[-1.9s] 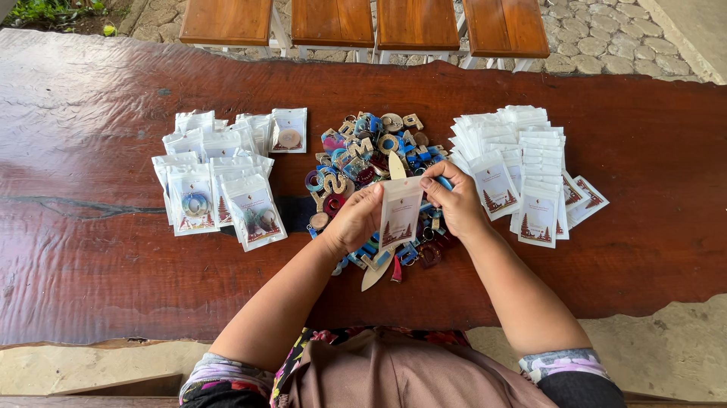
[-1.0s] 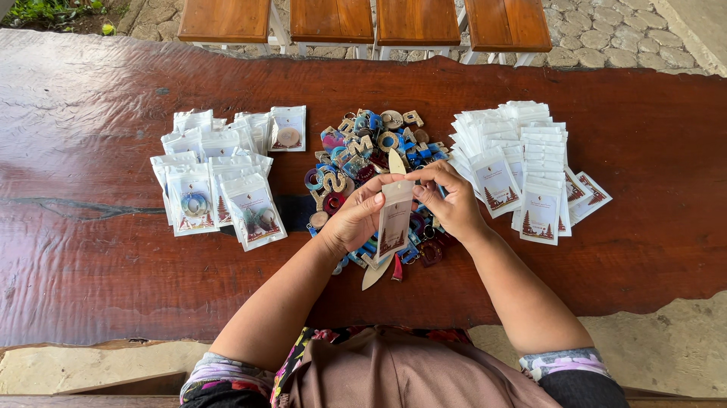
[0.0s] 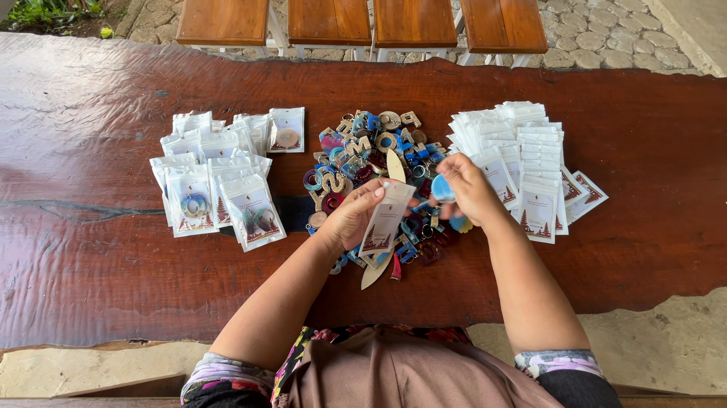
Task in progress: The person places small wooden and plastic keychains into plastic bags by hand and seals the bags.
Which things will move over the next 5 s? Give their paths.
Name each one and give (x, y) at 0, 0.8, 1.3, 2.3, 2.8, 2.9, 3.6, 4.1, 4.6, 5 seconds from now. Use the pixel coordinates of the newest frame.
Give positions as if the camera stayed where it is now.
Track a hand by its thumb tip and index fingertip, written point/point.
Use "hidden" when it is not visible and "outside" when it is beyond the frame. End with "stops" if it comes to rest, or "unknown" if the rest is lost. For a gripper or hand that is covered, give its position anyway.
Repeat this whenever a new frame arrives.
white printed plastic pouch: (386, 218) (385, 219) (385, 223) (382, 226) (394, 212) (396, 213) (401, 208) (393, 210) (392, 214) (382, 196)
round blue keychain: (443, 188) (437, 173) (412, 188) (388, 218) (393, 212) (394, 214) (397, 214) (392, 220) (390, 225) (381, 207)
left hand: (382, 190)/(403, 184) (385, 192)/(405, 187) (390, 196)/(409, 191) (390, 195)/(398, 198) (391, 187)/(415, 204) (392, 187)/(415, 206) (399, 194)/(416, 210) (403, 195)/(401, 193) (392, 189)/(399, 200) (366, 175)/(378, 184)
right hand: (443, 165)/(434, 166) (441, 166)/(447, 161) (421, 182)/(425, 176) (396, 222)/(403, 212) (405, 205)/(408, 200) (405, 207)/(407, 202) (407, 192)/(406, 176) (399, 188)/(405, 193) (401, 191)/(404, 196) (390, 206)/(387, 205)

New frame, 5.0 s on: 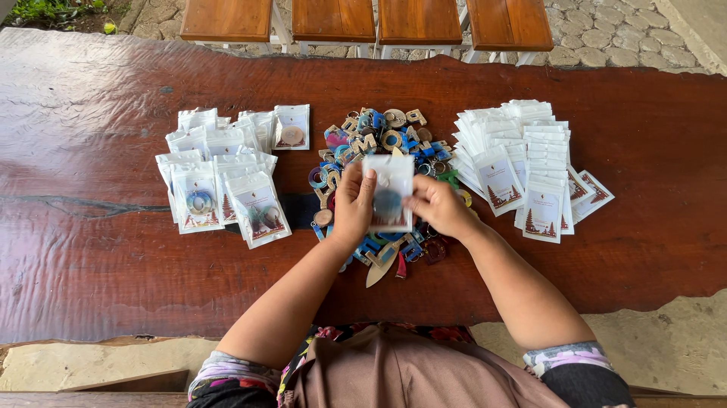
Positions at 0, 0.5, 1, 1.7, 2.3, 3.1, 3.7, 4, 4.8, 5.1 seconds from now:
white printed plastic pouch: (389, 194) (329, 143) (286, 137) stops
round blue keychain: (387, 204) (327, 152) (284, 146) stops
blue and wood letter keychain: hidden hidden hidden hidden hidden (389, 177) (401, 176) (406, 177) (398, 182) (395, 184)
left hand: (372, 172)/(384, 182) (375, 185)/(378, 190) (333, 168)/(339, 171) (342, 166)/(353, 170) (357, 169)/(367, 169) (374, 172)/(384, 171) (388, 190)/(386, 156) (399, 193)/(396, 162) (397, 193)/(391, 158) (392, 190)/(389, 158)
right hand: (396, 204)/(394, 202) (347, 150)/(346, 143) (303, 139)/(306, 139) (386, 197)/(381, 196) (373, 212)/(380, 207) (391, 189)/(389, 176) (412, 169)/(398, 161) (419, 167)/(409, 155) (408, 178)/(403, 168) (404, 188)/(399, 176)

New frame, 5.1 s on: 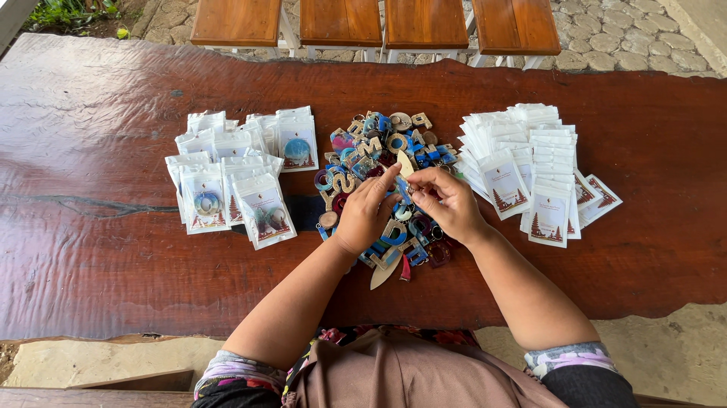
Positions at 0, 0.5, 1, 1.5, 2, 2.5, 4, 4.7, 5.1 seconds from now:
blue and wood letter keychain: (403, 188) (406, 183) (404, 178) (405, 184) (407, 183) (405, 182) (409, 180) (453, 160) (478, 158)
left hand: (400, 193)/(398, 162) (404, 196)/(399, 162) (399, 189)/(391, 157) (414, 204)/(400, 170) (408, 196)/(399, 164) (404, 188)/(399, 171) (402, 187)/(403, 175) (416, 206)/(396, 172) (411, 205)/(408, 189)
right hand: (412, 192)/(408, 180) (411, 197)/(406, 168) (409, 190)/(404, 162) (398, 203)/(403, 167) (404, 198)/(409, 169) (406, 192)/(412, 179) (412, 179)/(413, 175) (455, 167)/(447, 151) (500, 146)/(516, 166)

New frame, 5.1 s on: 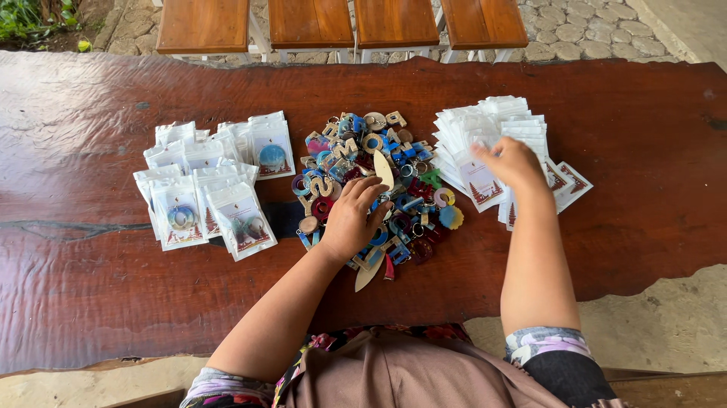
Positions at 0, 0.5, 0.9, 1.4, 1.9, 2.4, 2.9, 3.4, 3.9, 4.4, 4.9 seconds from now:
white printed plastic pouch: (479, 179) (456, 161) (388, 195) (380, 207) (377, 215) (374, 214) (371, 216) (373, 220) (373, 224) stops
blue and wood letter keychain: (453, 152) (483, 147) (416, 174) (408, 183) (411, 180) (415, 177) (419, 175) (405, 173) (390, 187) (385, 195) (379, 206)
left hand: (391, 203)/(386, 187) (387, 201)/(387, 191) (363, 176)/(384, 177) (363, 185)/(381, 167) (366, 188)/(382, 178) (370, 191)/(382, 183) (366, 191)/(389, 188) (368, 191)/(393, 192) (373, 191)/(396, 193) stops
right hand: (473, 139)/(491, 158) (461, 155)/(473, 150) (390, 175)/(398, 177) (383, 187)/(399, 184) (385, 189)/(383, 169) (388, 189)/(384, 177) (420, 161)/(404, 162) (409, 168)/(406, 157) (393, 181)/(398, 167) (389, 190)/(387, 182) (393, 199)/(384, 195)

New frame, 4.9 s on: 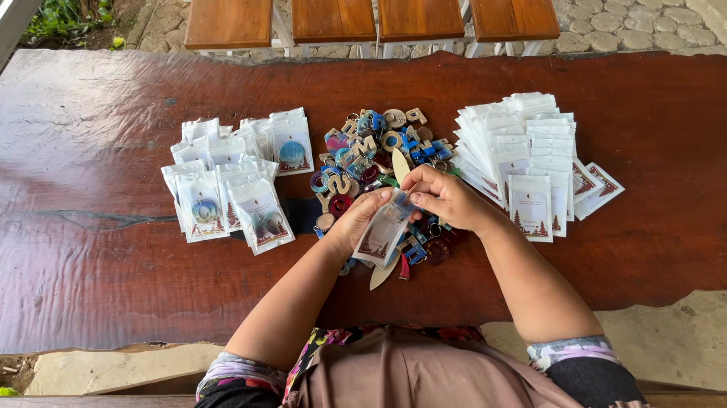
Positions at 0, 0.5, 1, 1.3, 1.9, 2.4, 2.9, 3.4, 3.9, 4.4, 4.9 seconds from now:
white printed plastic pouch: (384, 228) (391, 212) (393, 214) (395, 215) (397, 217) (395, 205) (392, 208) (382, 181) (314, 135) (289, 149) (289, 149)
blue and wood letter keychain: (396, 206) (395, 200) (394, 206) (396, 210) (395, 214) (393, 214) (391, 217) (381, 189) (313, 139) (287, 151) (287, 151)
left hand: (393, 195)/(411, 198) (386, 184)/(414, 197) (388, 183)/(412, 196) (390, 185)/(410, 197) (391, 186)/(415, 198) (392, 185)/(406, 193) (395, 185)/(399, 186) (363, 177)/(366, 164) (375, 191)/(358, 180) (355, 183)/(345, 174) (354, 178)/(354, 176)
right hand: (410, 199)/(401, 195) (402, 199)/(409, 191) (402, 199)/(405, 188) (403, 199)/(406, 192) (404, 209)/(403, 200) (400, 193)/(412, 154) (397, 191)/(408, 189) (391, 188)/(392, 184) (332, 138)/(331, 130) (314, 144)/(314, 143) (423, 172)/(417, 170)

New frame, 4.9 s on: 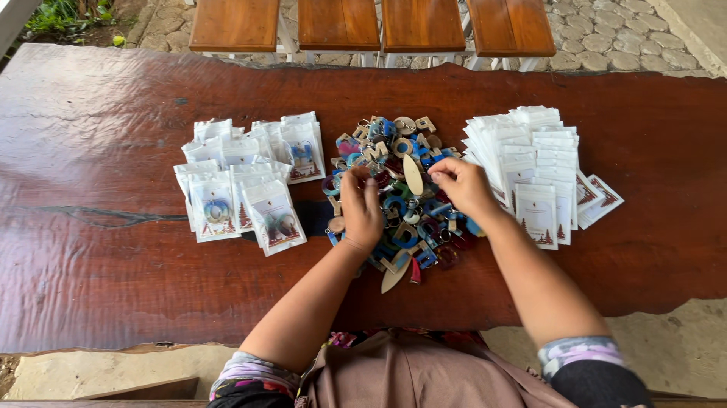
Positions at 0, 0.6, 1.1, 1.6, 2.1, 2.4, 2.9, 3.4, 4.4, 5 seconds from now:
teal ring-shaped keychain: (394, 206) (394, 206) (400, 201) (398, 200) (409, 194) (418, 182) (413, 184) stops
left hand: (370, 181)/(370, 179) (372, 177)/(380, 177) (381, 184)/(390, 183) (380, 193)/(392, 182) (388, 199)/(399, 193) (401, 198)/(402, 194) (405, 199)/(406, 183) (406, 190)/(408, 185) (411, 193)/(412, 184) (400, 185)/(400, 187)
right hand: (434, 178)/(428, 175) (406, 202)/(406, 198) (405, 202)/(402, 193) (399, 200)/(397, 197) (410, 200)/(403, 189) (426, 188)/(417, 175) (415, 191)/(422, 181) (415, 188)/(416, 180) (426, 182)/(419, 181) (414, 196)/(417, 173)

